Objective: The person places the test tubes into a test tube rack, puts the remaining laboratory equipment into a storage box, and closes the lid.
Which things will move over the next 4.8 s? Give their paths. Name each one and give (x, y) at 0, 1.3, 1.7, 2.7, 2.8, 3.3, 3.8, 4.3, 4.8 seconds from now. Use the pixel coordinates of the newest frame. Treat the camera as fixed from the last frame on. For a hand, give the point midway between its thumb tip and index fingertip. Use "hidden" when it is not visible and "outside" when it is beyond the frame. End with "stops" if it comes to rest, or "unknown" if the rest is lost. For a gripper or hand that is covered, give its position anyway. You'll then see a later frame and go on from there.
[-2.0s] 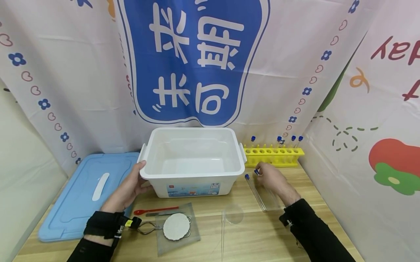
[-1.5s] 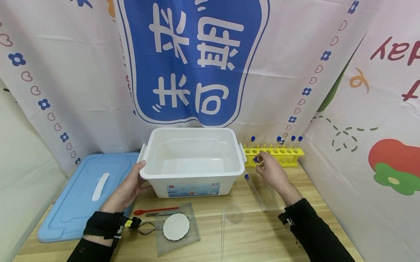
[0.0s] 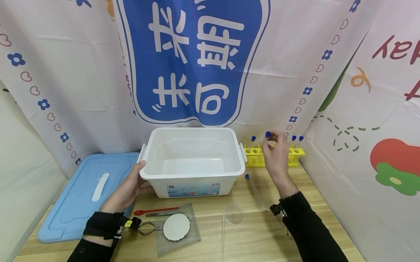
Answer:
clear test tube with blue cap: (268, 151) (265, 147) (263, 147) (258, 148) stops
right hand: (261, 136) (261, 136) (258, 137) (254, 139) (254, 139) (257, 142) (252, 152) (244, 166) (241, 175)

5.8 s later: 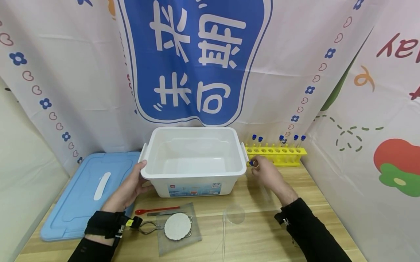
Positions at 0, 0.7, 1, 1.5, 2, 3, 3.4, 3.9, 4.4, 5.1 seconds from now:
clear test tube with blue cap: (261, 183) (264, 160) (269, 153) (270, 144) (271, 141) (267, 146) stops
right hand: (245, 165) (258, 143) (263, 138) (268, 132) (269, 129) (264, 134) (263, 137) (262, 139) (263, 140) (254, 152)

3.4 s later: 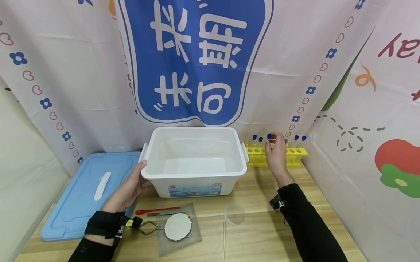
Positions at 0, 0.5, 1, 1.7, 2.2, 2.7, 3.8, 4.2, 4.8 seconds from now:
right hand: (263, 137) (262, 139) (264, 140) (255, 152) (251, 159) (244, 168) (230, 212) (228, 215) (229, 218)

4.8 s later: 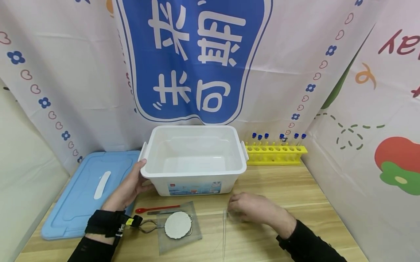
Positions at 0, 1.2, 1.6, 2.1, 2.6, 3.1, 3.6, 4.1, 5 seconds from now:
round clear glass dish: (236, 213) (237, 210) (232, 204) (222, 187) (218, 163) (216, 154) (214, 157) (214, 162) hidden
right hand: (229, 216) (231, 212) (228, 206) (221, 190) (217, 166) (212, 157) (207, 158) (205, 165) (216, 177)

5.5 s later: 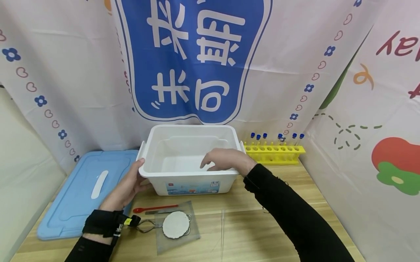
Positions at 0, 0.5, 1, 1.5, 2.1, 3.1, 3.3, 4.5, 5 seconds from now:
thin glass stirring rod: (222, 235) (222, 235) (222, 235) (222, 235) (222, 235) (222, 235) (222, 235) (212, 233) (202, 219)
right hand: (199, 170) (192, 157) (194, 152) (196, 168) (197, 195) (204, 235) (208, 238) (210, 228) (201, 216)

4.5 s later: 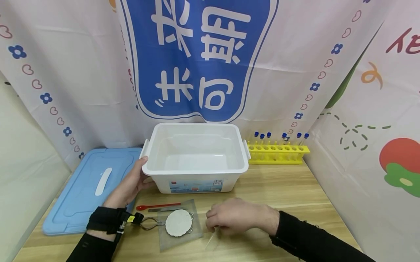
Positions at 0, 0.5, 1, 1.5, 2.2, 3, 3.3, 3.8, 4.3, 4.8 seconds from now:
thin glass stirring rod: (215, 232) (205, 219) (196, 198) (194, 174) (189, 154) (184, 153) (186, 156) (192, 164) (195, 167) (193, 165)
right hand: (213, 227) (204, 214) (194, 197) (189, 176) (184, 155) (179, 155) (180, 158) (186, 167) (190, 175) (186, 169)

